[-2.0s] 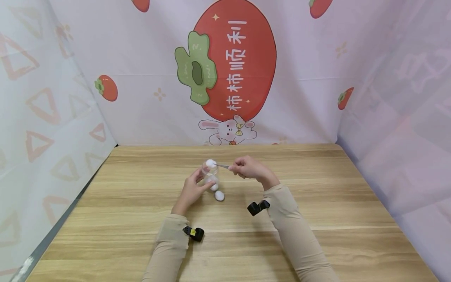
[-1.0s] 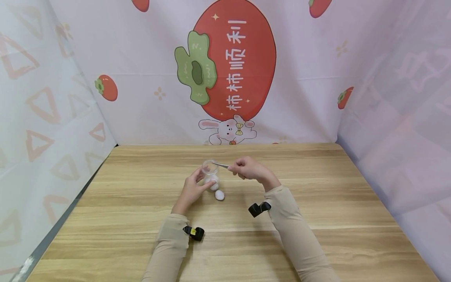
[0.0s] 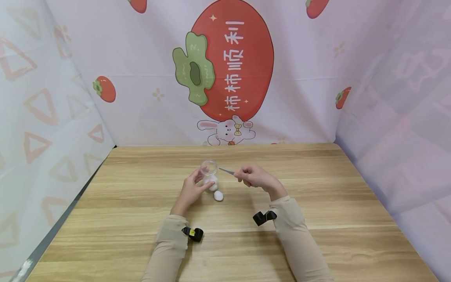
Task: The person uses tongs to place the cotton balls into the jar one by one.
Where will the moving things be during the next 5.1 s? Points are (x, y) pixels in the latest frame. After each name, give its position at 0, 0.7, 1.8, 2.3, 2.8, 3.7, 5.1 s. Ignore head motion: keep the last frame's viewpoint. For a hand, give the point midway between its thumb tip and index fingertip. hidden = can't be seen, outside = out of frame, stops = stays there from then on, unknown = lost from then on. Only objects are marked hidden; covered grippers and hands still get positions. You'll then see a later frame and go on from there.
metal tweezers: (232, 173) (233, 178) (233, 184) (234, 186) (235, 191) (235, 197) (238, 197)
right hand: (238, 179) (239, 184) (238, 190) (238, 192) (239, 196) (240, 202) (244, 200)

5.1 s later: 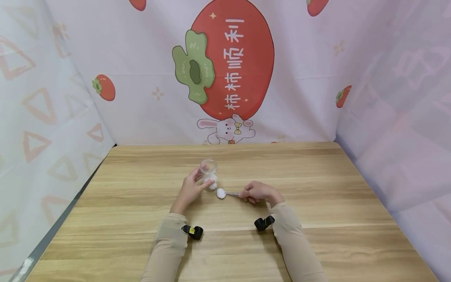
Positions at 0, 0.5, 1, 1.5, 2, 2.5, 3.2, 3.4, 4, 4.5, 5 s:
metal tweezers: (237, 196) (240, 193) (236, 194) (236, 195) (237, 192) (238, 190) (242, 185) (244, 183) (244, 182) (243, 180) (241, 171)
white cotton ball: (221, 193) (221, 193) (221, 193) (221, 192) (221, 189) (222, 188) (226, 181) (228, 179) (229, 178) (227, 175) (224, 165)
right hand: (244, 199) (245, 198) (242, 200) (242, 199) (242, 197) (243, 196) (248, 191) (250, 189) (250, 188) (249, 186) (248, 176)

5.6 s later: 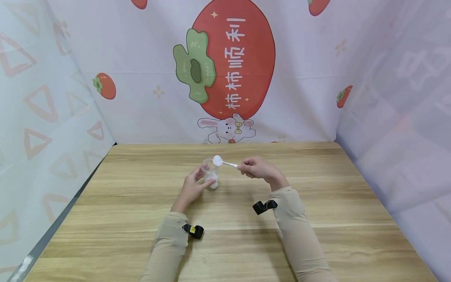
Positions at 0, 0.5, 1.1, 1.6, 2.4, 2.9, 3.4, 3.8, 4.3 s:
metal tweezers: (235, 166) (232, 165) (228, 166) (229, 167) (239, 169) (247, 174) (249, 175) (253, 176) (252, 179)
right hand: (241, 172) (238, 171) (233, 172) (234, 173) (239, 175) (246, 174) (249, 176) stops

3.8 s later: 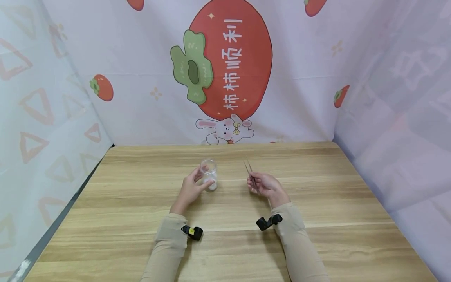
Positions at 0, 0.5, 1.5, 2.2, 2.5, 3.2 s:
metal tweezers: (252, 176) (251, 180) (248, 186) stops
right hand: (249, 175) (248, 178) (247, 184) stops

